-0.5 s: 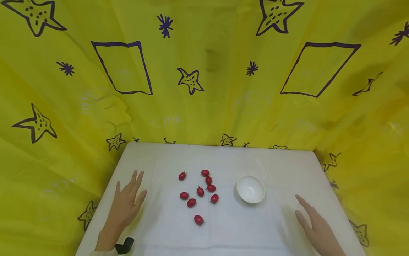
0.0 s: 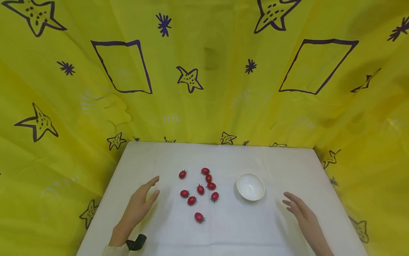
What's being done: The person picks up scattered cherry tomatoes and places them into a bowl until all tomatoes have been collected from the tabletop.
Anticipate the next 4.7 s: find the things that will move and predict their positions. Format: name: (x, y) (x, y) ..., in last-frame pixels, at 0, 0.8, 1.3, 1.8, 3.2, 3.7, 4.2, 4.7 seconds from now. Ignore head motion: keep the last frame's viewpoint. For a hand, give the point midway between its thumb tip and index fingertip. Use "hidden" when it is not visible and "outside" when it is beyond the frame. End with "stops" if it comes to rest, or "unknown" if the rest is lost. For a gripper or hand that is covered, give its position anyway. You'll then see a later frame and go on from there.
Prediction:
red cherry tomato: (185, 193) (185, 193) (185, 193) (185, 193) (202, 179) (213, 179) (223, 180) (233, 180)
left hand: (162, 186) (180, 190) (188, 193) (188, 195) (206, 181) (216, 181) (226, 182) (237, 182)
right hand: (291, 197) (279, 193) (272, 190) (267, 189) stops

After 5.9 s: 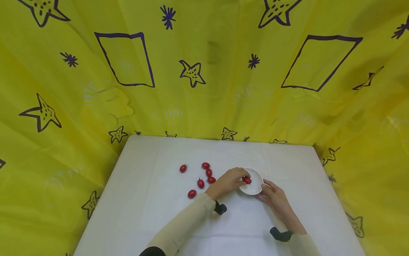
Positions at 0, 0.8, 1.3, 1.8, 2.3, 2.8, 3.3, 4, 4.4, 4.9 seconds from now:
left hand: (251, 182) (253, 186) (254, 187) (251, 184) (242, 184) (222, 187) (206, 190) (197, 195) (196, 195) (200, 191)

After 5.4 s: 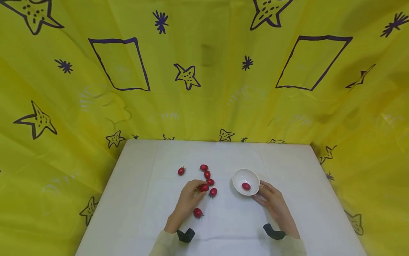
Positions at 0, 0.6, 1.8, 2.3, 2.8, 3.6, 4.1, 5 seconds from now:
red cherry tomato: (204, 188) (218, 182) (245, 179) (246, 180) (245, 181) stops
left hand: (209, 189) (223, 183) (249, 180) (250, 181) (249, 183) (243, 177) (226, 175) (205, 186)

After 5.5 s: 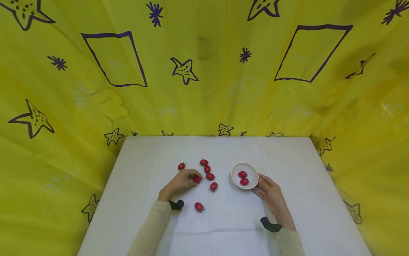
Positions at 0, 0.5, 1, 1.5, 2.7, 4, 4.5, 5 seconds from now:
red cherry tomato: (197, 178) (200, 179) (208, 175) (223, 172) (245, 173) (247, 176) (247, 180) (247, 180)
left hand: (203, 183) (206, 182) (214, 177) (230, 174) (250, 175) (252, 177) (251, 180) (249, 175)

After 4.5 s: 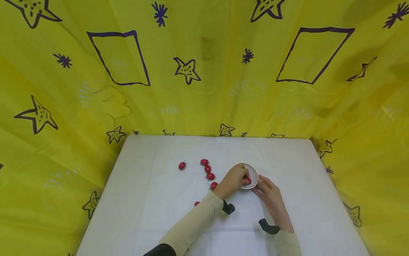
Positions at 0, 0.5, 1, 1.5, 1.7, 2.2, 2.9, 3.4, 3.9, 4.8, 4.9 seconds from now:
red cherry tomato: (197, 204) (197, 204) (197, 204) (197, 204) (197, 204) (197, 204) (200, 208) (201, 208) (204, 205) (222, 188) (225, 185)
left hand: (252, 180) (249, 176) (241, 173) (224, 177) (218, 183) (208, 197) (207, 208) (206, 210) (210, 207) (227, 190) (230, 187)

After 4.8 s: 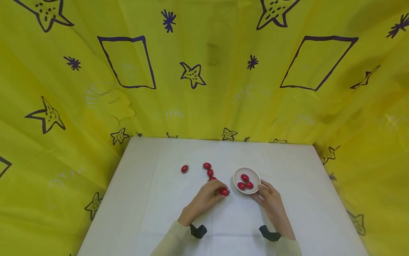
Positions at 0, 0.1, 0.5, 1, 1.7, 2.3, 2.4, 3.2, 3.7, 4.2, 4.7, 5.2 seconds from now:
red cherry tomato: (224, 191) (227, 189) (234, 181) (241, 178) (244, 179) (242, 178) (241, 178) stops
left hand: (230, 194) (232, 191) (241, 182) (246, 180) (247, 181) (245, 179) (244, 178) (230, 170) (215, 166) (210, 166) stops

